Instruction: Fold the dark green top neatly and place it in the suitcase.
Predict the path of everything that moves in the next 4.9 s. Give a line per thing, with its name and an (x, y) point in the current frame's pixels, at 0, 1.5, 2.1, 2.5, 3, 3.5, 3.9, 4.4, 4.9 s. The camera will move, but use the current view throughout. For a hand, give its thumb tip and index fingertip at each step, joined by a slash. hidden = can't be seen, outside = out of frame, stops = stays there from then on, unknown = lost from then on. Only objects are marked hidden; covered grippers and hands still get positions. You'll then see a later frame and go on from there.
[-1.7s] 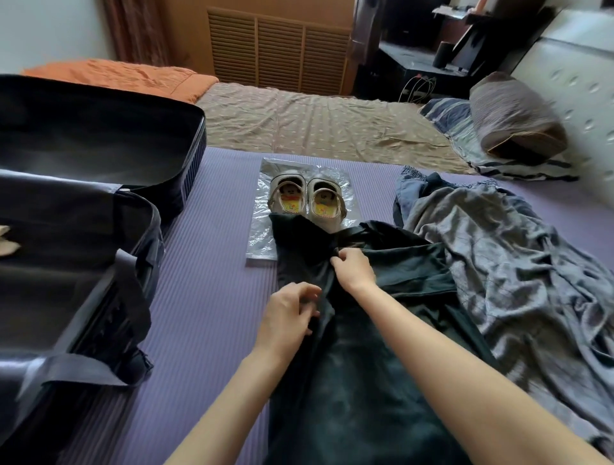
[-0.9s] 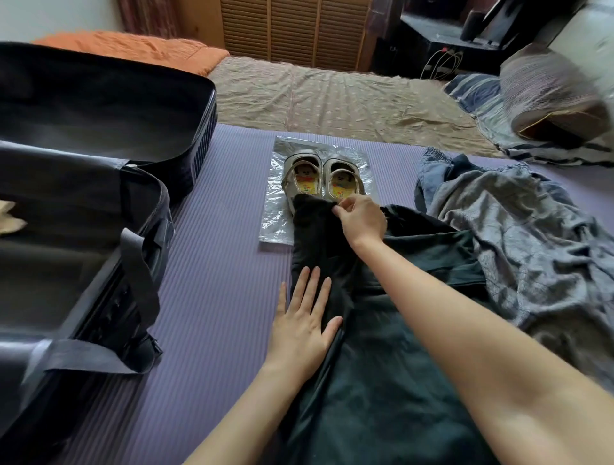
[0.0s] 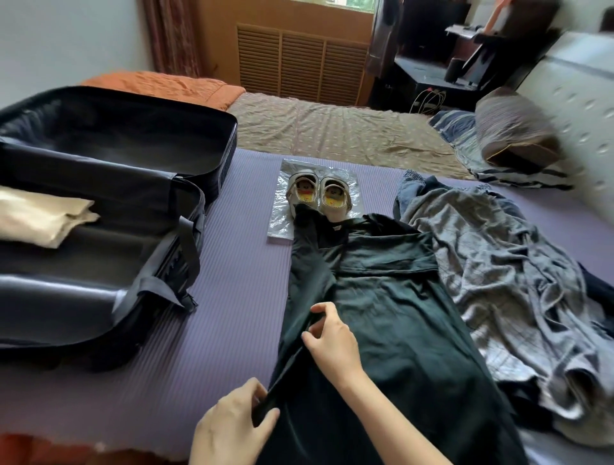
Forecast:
dark green top: (384, 331) (393, 340) (384, 327) (378, 321) (378, 321) (384, 322) (389, 339) (389, 351) (393, 360)
left hand: (287, 392)/(267, 388) (316, 361)/(310, 333) (323, 369)/(317, 350) (332, 331)/(320, 299) (339, 328)/(335, 293) (335, 368)/(329, 343) (302, 464)/(313, 448) outside outside
right hand: (303, 330)/(312, 307) (335, 297)/(346, 288) (350, 286)/(354, 277) (338, 257)/(347, 265) (350, 248)/(353, 251) (345, 333)/(348, 323) outside/(378, 457) outside outside

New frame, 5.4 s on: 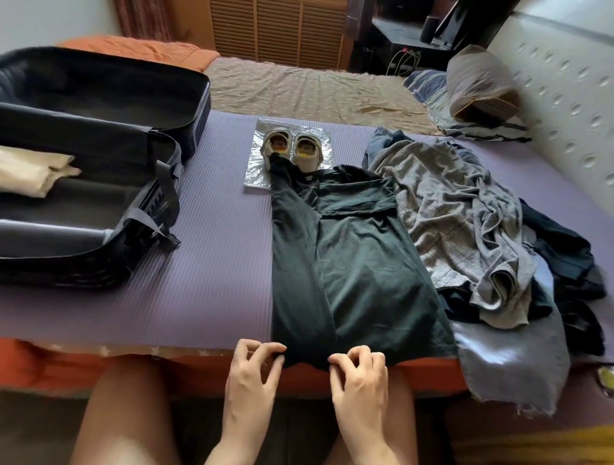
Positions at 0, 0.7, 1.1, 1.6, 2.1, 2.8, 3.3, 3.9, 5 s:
dark green top: (345, 264) (349, 261) (345, 254) (346, 252) (346, 252) (347, 252) (315, 247) (324, 252) (322, 268)
left hand: (285, 361)/(287, 346) (299, 263)/(304, 251) (319, 218)/(306, 210) (327, 216)/(312, 218) (387, 185)/(370, 185) (359, 176)/(355, 179) (298, 188)/(292, 186) (344, 260)/(343, 264) (319, 347)/(309, 324)
right hand: (333, 366)/(333, 361) (322, 302)/(333, 296) (316, 257)/(325, 264) (323, 261)/(331, 267) (398, 230)/(407, 236) (380, 234)/(386, 238) (318, 246)/(317, 241) (367, 286)/(373, 279) (388, 364)/(383, 332)

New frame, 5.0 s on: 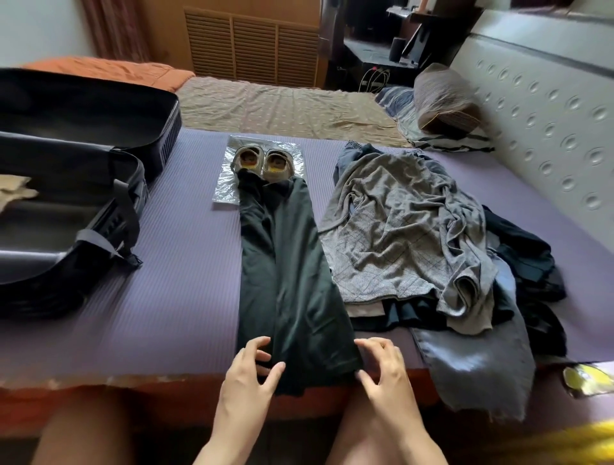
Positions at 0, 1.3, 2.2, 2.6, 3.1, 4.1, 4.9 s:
left hand: (284, 365)/(274, 342) (290, 378)/(279, 358) (271, 332)/(265, 311) (283, 264)/(267, 254) (265, 252)/(256, 241) (265, 207)/(255, 198) (254, 364)/(225, 325)
right hand: (358, 378)/(352, 345) (346, 369)/(353, 375) (333, 338)/(342, 327) (285, 323)/(287, 308) (286, 307)/(287, 291) (296, 258)/(296, 240) (335, 360)/(352, 336)

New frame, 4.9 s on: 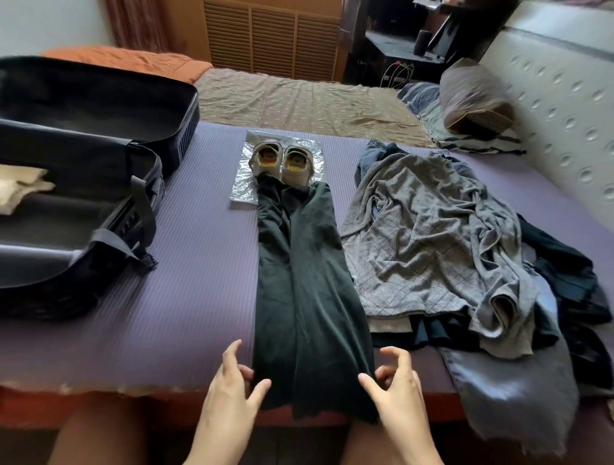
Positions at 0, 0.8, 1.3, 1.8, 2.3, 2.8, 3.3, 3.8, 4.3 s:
dark green top: (305, 292) (308, 303) (309, 307) (307, 302) (301, 263) (299, 261) (278, 286) stops
left hand: (272, 380)/(242, 336) (283, 402)/(245, 352) (283, 407)/(247, 360) (271, 352)/(249, 317) (258, 301)/(229, 274) (250, 301)/(225, 277) (213, 334)/(195, 299) (228, 348)/(203, 297) (238, 361)/(244, 340)
right hand: (358, 379)/(377, 354) (363, 379)/(374, 377) (365, 398)/(380, 367) (372, 350)/(392, 320) (351, 297)/(362, 275) (355, 310)/(359, 283) (311, 345)/(329, 316) (329, 355)/(333, 329) (307, 371)/(309, 346)

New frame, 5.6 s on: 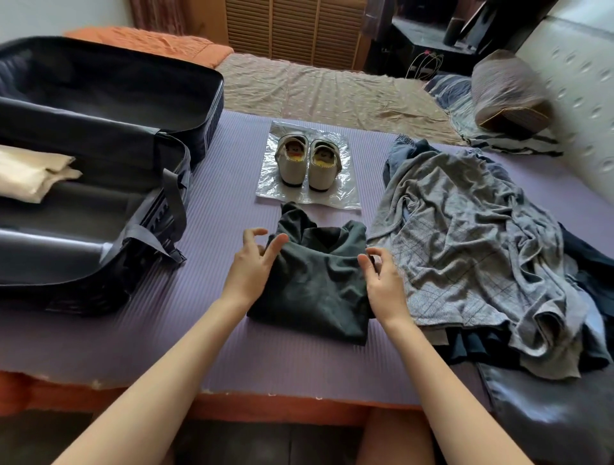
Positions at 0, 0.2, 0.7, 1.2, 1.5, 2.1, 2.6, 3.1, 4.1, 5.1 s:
left hand: (286, 239)/(267, 231) (278, 274)/(258, 241) (254, 276)/(248, 249) (259, 279)/(242, 254) (259, 285)/(238, 255) (274, 268)/(251, 241) (274, 256)/(252, 232) (272, 276)/(250, 254) (285, 340)/(292, 303) (287, 212)/(279, 213)
right hand: (357, 258)/(362, 251) (343, 305)/(371, 265) (372, 316)/(384, 286) (363, 316)/(381, 296) (362, 316)/(377, 299) (363, 290)/(383, 274) (358, 286)/(389, 268) (357, 302)/(387, 277) (331, 353)/(341, 303) (376, 229)/(367, 245)

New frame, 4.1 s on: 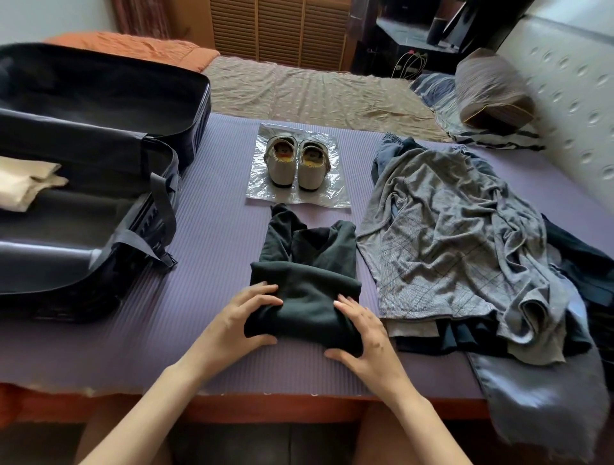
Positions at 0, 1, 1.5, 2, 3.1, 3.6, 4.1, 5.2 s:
dark green top: (306, 284) (310, 265) (313, 272) (310, 281) (303, 290) (222, 240) outside outside
left hand: (278, 338)/(284, 302) (276, 212)/(268, 214) (277, 247)/(243, 211) (280, 250)/(269, 220) (275, 287)/(274, 260) (179, 233)/(176, 194) outside outside
right hand: (324, 349)/(333, 300) (364, 226)/(357, 242) (353, 270)/(377, 240) (349, 267)/(360, 244) (336, 309)/(334, 278) (254, 254)/(259, 205) outside/(24, 130) outside

